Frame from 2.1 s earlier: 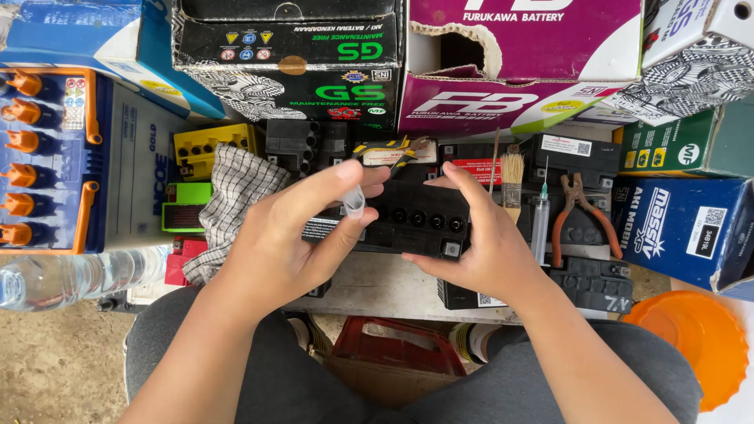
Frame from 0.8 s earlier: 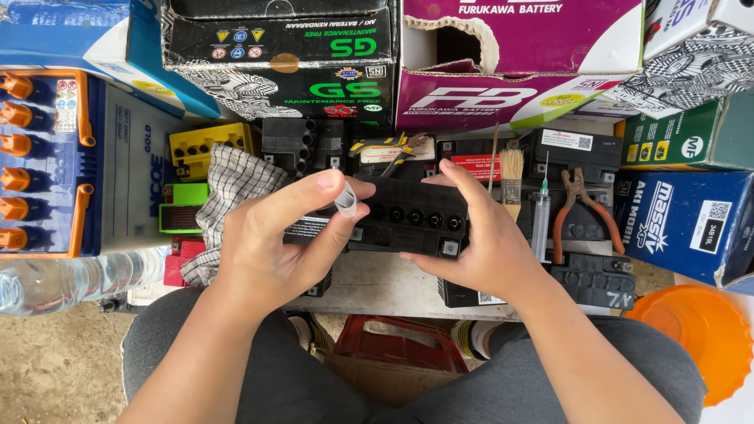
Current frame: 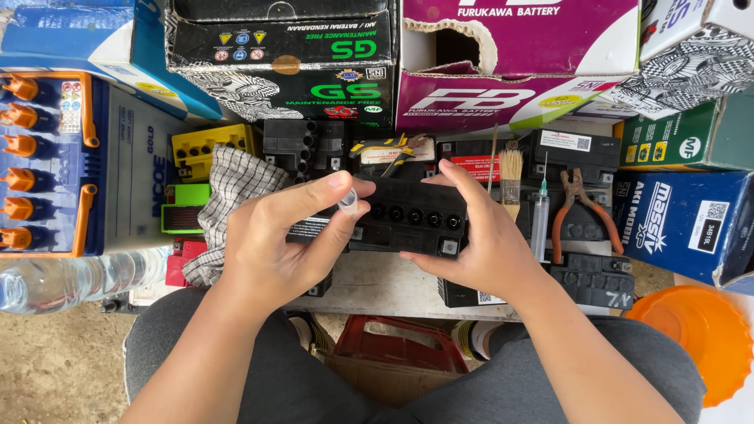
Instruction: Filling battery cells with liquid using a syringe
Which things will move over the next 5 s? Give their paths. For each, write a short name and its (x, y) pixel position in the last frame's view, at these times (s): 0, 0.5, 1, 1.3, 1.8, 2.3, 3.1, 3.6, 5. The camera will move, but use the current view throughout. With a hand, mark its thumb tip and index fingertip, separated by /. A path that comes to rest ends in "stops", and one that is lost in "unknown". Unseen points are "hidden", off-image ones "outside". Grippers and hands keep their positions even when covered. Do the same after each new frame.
clear plastic syringe without needle: (348, 200) (348, 201) (349, 204) (351, 205) (351, 205) (350, 207) (350, 211) (468, 264) outside
left hand: (355, 210)/(345, 179) (354, 208)/(338, 184) (358, 208)/(342, 189) (359, 207)/(346, 194) (358, 208)/(346, 196) (362, 205)/(346, 188) (364, 215)/(331, 199) (463, 292)/(420, 318) (746, 419)/(738, 421)
right hand: (408, 259)/(442, 161) (407, 258)/(444, 161) (408, 260)/(444, 162) (408, 259)/(444, 162) (408, 259)/(442, 161) (408, 259)/(442, 162) (407, 259)/(441, 160) (482, 309)/(534, 226) (709, 405)/(751, 407)

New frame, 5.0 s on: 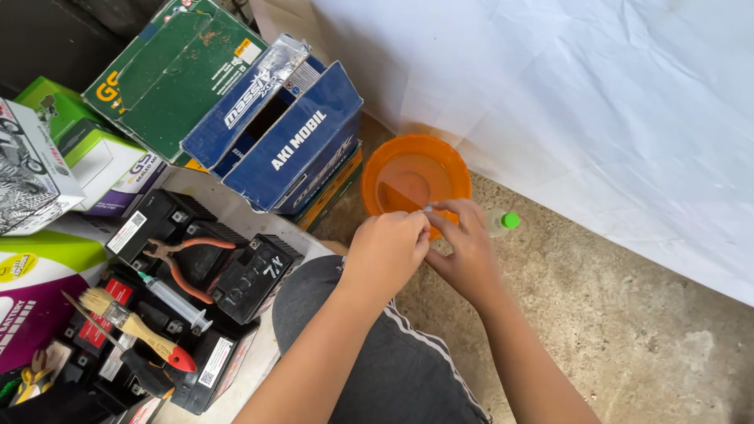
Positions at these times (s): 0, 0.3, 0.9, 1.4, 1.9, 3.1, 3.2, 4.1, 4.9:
clear plastic syringe without needle: (426, 212) (427, 193) (413, 194) (410, 194) (408, 193) (404, 196) (403, 197) (402, 201) (387, 206)
left hand: (418, 233)/(414, 242) (417, 215)/(412, 217) (404, 196)/(396, 181) (399, 196)/(384, 184) (397, 199)/(375, 189) (398, 209)/(369, 194) (401, 209)/(370, 195) (396, 213)/(367, 196) (374, 238)/(366, 226)
right hand: (420, 236)/(422, 216) (423, 218)/(420, 202) (406, 214)/(405, 200) (406, 212)/(403, 199) (410, 211)/(402, 201) (408, 207)/(404, 196) (407, 209)/(405, 196) (406, 205)/(407, 196) (385, 217)/(386, 211)

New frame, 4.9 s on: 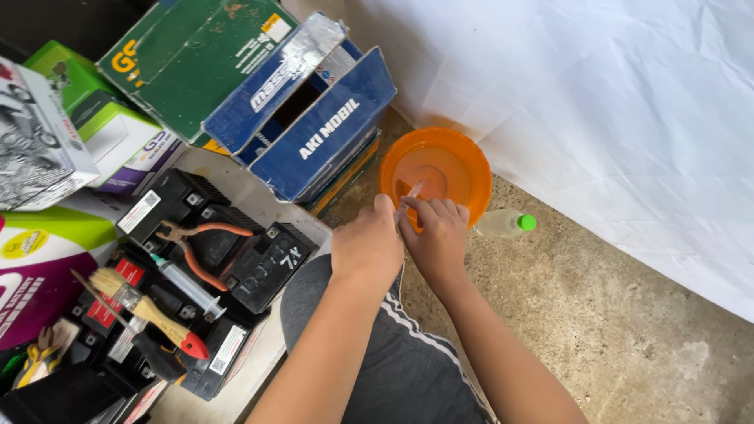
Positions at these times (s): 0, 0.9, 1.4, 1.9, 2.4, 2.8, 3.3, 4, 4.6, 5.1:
clear plastic syringe without needle: (408, 200) (207, 339) outside outside outside outside outside outside outside outside
left hand: (393, 232)/(385, 219) (192, 381)/(192, 369) outside outside outside outside outside outside outside outside
right hand: (404, 211)/(405, 204) (226, 330)/(211, 314) outside outside outside outside outside outside outside outside

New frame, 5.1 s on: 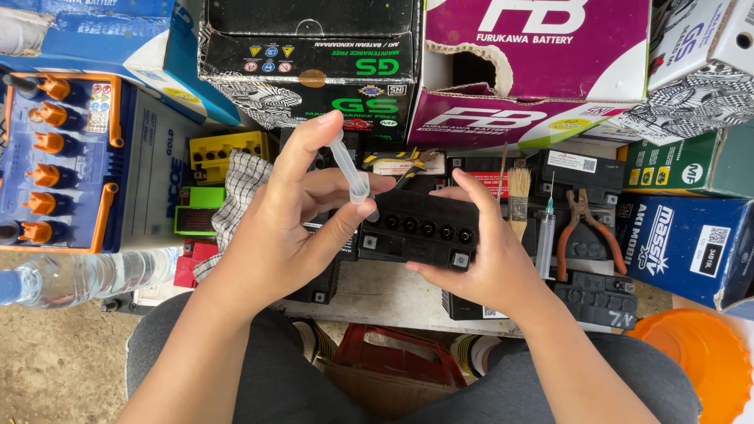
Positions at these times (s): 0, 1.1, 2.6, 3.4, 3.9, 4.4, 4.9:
clear plastic syringe without needle: (356, 183) (358, 186) (360, 192) (363, 199) (364, 200) (366, 205) (365, 206)
left hand: (362, 211)/(335, 118) (367, 210)/(338, 131) (369, 214)/(348, 147) (367, 222)/(352, 159) (369, 221)/(352, 162) (371, 224)/(358, 171) (372, 225)/(358, 173)

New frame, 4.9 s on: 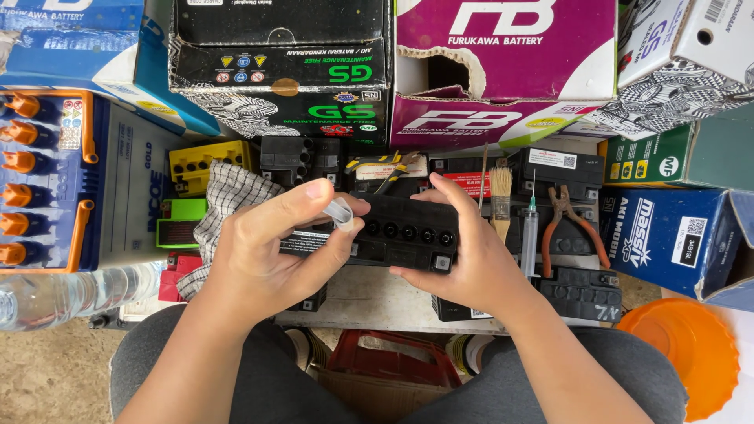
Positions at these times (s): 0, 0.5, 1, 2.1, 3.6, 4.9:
left hand: (349, 231)/(329, 181) (348, 228)/(336, 185) (349, 226)/(332, 185) (357, 234)/(342, 192) (353, 235)/(341, 194) (354, 227)/(335, 190)
right hand: (398, 274)/(433, 176) (398, 275)/(433, 176) (397, 276)/(428, 184) (412, 276)/(441, 197) (411, 277)/(438, 188) (409, 276)/(440, 187)

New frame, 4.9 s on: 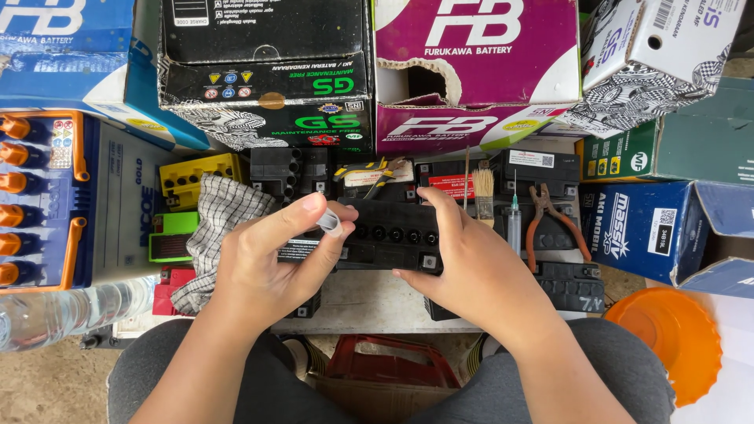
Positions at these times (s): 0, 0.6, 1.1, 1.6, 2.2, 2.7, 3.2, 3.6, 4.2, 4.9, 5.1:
left hand: (341, 231)/(320, 195) (339, 228)/(329, 197) (339, 228)/(329, 199) (351, 234)/(342, 199) (344, 227)/(332, 195) (344, 225)/(333, 199) (346, 224)/(334, 201) (347, 223)/(333, 198) (350, 230)/(332, 202) (337, 236)/(336, 212) (334, 237)/(332, 212)

